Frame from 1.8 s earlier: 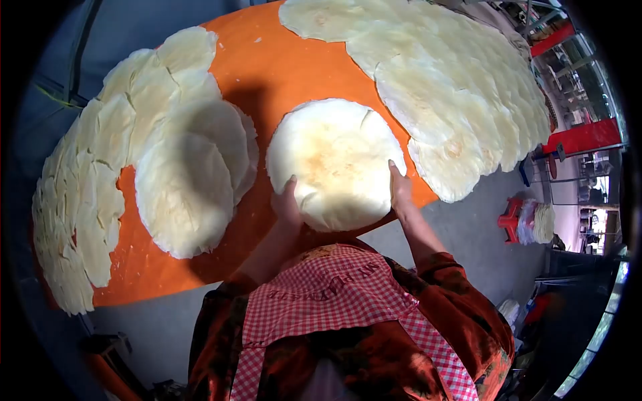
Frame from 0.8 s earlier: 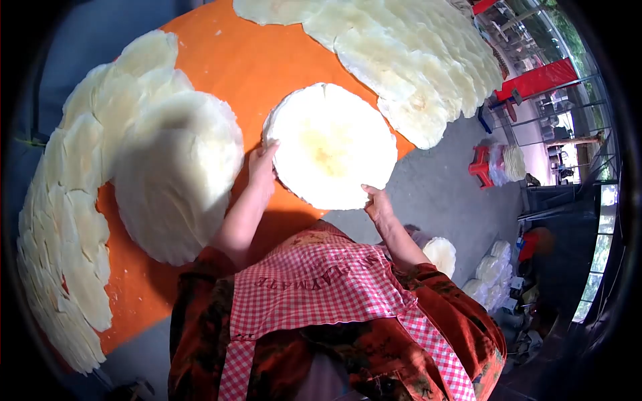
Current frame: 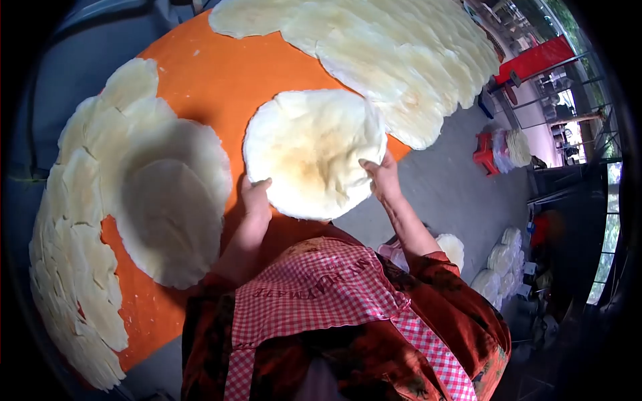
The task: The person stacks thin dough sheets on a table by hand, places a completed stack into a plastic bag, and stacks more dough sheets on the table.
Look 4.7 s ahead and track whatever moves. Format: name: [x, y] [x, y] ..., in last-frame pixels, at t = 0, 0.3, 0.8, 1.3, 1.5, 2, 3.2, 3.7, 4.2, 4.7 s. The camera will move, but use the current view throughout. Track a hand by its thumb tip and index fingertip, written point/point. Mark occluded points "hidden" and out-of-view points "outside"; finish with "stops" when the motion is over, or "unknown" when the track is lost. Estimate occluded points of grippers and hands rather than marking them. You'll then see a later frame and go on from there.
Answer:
stack of round dough sheets: [315, 153] [309, 150] [302, 150] stops
thin bunch of pale dough sheets: [171, 221] [171, 221] [171, 221] [163, 226] [168, 225] [169, 230] [153, 259] [159, 277] [200, 217] [200, 224]
left hand: [271, 180]/[263, 170] [273, 185]/[265, 176] [253, 221]/[249, 220] [161, 297]/[169, 291] [151, 293]/[159, 284] [140, 269]/[145, 262] [171, 303]/[167, 295] [167, 309]/[164, 301] [192, 271]/[191, 260] [165, 258]/[172, 245]
right hand: [363, 162]/[367, 143] [362, 165]/[367, 160] [305, 170]/[306, 149] [195, 274]/[182, 271] [203, 264]/[199, 262] [160, 285]/[156, 268] [169, 298]/[166, 293] [130, 276]/[131, 275] [244, 206]/[248, 192] [238, 217]/[235, 195]

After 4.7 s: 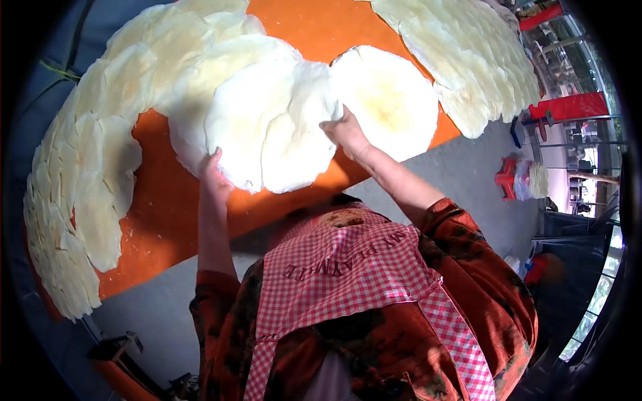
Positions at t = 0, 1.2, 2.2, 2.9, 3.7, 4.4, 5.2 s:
thin bunch of pale dough sheets: [274, 126] [397, 103] [386, 102] hidden hidden hidden hidden
thin bunch of pale dough sheets: [196, 105] [196, 105] [196, 105] [254, 92] [262, 89] [239, 98] [227, 88]
left hand: [220, 150]/[229, 142] [372, 136]/[363, 134] [340, 146]/[336, 147] [206, 141]/[202, 138] [224, 145]/[222, 143] [205, 171]/[203, 168] [175, 160]/[183, 145]
right hand: [323, 126]/[322, 107] [431, 96]/[430, 88] [369, 69]/[372, 56] [222, 140]/[216, 123] [246, 143]/[238, 126] [229, 149]/[227, 143] [226, 30]/[228, 19]

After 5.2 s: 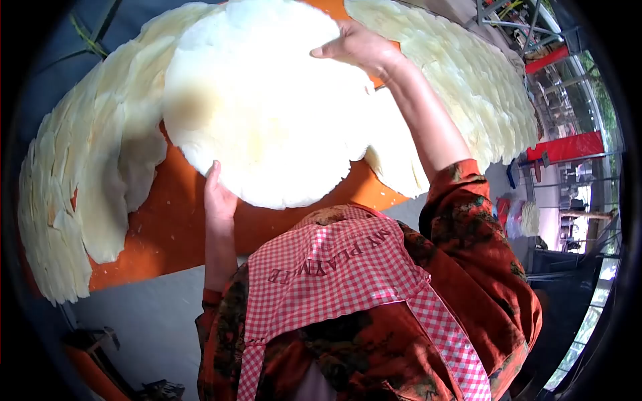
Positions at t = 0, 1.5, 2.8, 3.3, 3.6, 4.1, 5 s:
thin bunch of pale dough sheets: [269, 103] [427, 140] [471, 107] hidden hidden hidden hidden
loose pile of round dough sheets: hidden hidden hidden hidden hidden [115, 18] [205, 55]
left hand: [217, 163]/[222, 150] [385, 109]/[382, 99] [360, 137]/[363, 127] [146, 373]/[174, 396] unknown
right hand: [311, 53]/[308, 41] [435, 178]/[431, 178] [553, 143]/[538, 134] [508, 50]/[489, 36] [520, 7]/outside unknown

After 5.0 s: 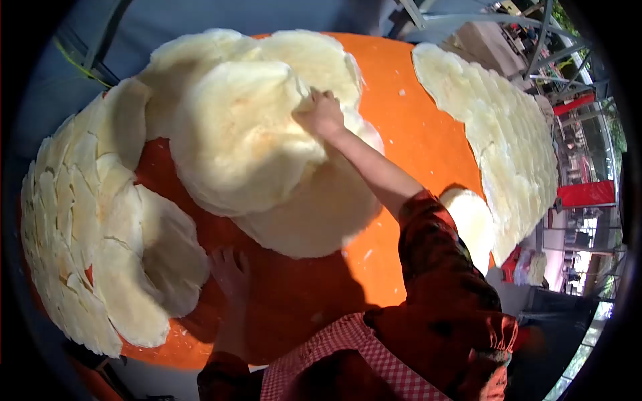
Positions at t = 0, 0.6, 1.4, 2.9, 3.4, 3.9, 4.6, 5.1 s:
loose pile of round dough sheets: [246, 135] [306, 164] [331, 259] [321, 255] stops
bunch of round dough sheets: hidden [204, 83] [204, 83] [198, 83] [214, 79] [278, 78] [271, 78] [333, 254]
left hand: [240, 253]/[232, 249] [241, 252]/[233, 247] [232, 272]/[227, 262] [183, 240]/[179, 233] [184, 238]/[182, 229] [185, 239]/[184, 230] [185, 241]/[182, 231] [195, 261]/[191, 255]
right hand: [296, 115]/[309, 101] [366, 148]/[372, 140] [383, 308]/[388, 293] [207, 95]/[217, 89] [247, 68]/[258, 65] [325, 66]/[330, 63] [343, 48]/[350, 43] [331, 332]/[325, 328]

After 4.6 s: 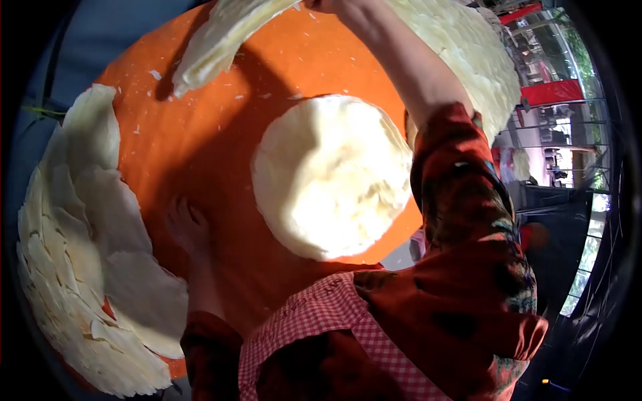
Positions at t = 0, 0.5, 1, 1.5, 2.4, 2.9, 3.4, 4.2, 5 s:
loose pile of round dough sheets: [333, 176] [333, 176] [326, 172] [293, 190] [293, 196] stops
bunch of round dough sheets: [226, 35] [334, 171] [321, 168] hidden hidden hidden hidden hidden hidden
thin bunch of pale dough sheets: hidden hidden hidden hidden [298, 232] [309, 194] [280, 232] [302, 222] [312, 219]
left hand: [190, 207]/[184, 198] [207, 223]/[201, 218] [292, 244]/[284, 240] [217, 223]/[206, 213] [269, 283]/[260, 275] [261, 266]/[261, 261] [265, 271]/[266, 273] [257, 266]/[260, 254] [303, 280]/[289, 273]
right hand: outside [363, 241]/[354, 241] [432, 174]/[418, 173] [365, 255]/[353, 252] [288, 275]/[275, 257] [335, 158]/[330, 140] [337, 235]/[327, 229] [333, 268]/[313, 252] [340, 238]/[329, 234]

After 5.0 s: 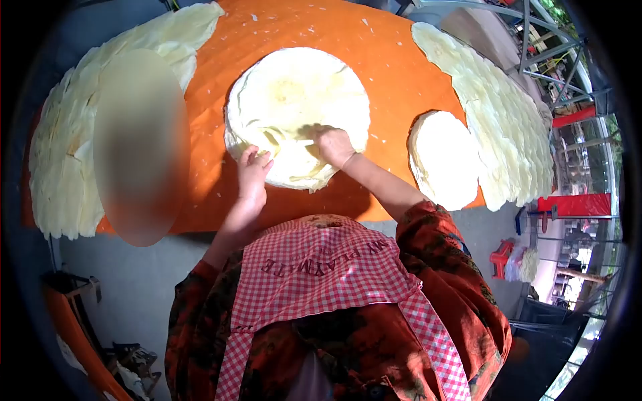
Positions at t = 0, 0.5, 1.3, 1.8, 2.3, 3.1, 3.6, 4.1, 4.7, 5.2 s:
thin bunch of pale dough sheets: [298, 105] [302, 103] [297, 104] [304, 35] [297, 101] [295, 97] [296, 99] [298, 102] [324, 24] [313, 122]
left hand: [264, 154]/[258, 147] [256, 153]/[250, 146] [267, 145]/[268, 146] [286, 155]/[278, 147] [281, 165]/[281, 163] [287, 149]/[287, 143] [269, 160]/[257, 153] [268, 155]/[265, 152] [256, 134]/[259, 132] [260, 141]/[257, 139]
right hand: [312, 142]/[305, 130] [303, 137]/[297, 129] [297, 154]/[294, 133] [333, 25]/[334, 26] [316, 138]/[308, 132] [307, 132]/[299, 115] [308, 137]/[300, 127] [307, 164]/[300, 137] [352, 6]/[352, 4] [370, 122]/[363, 122]

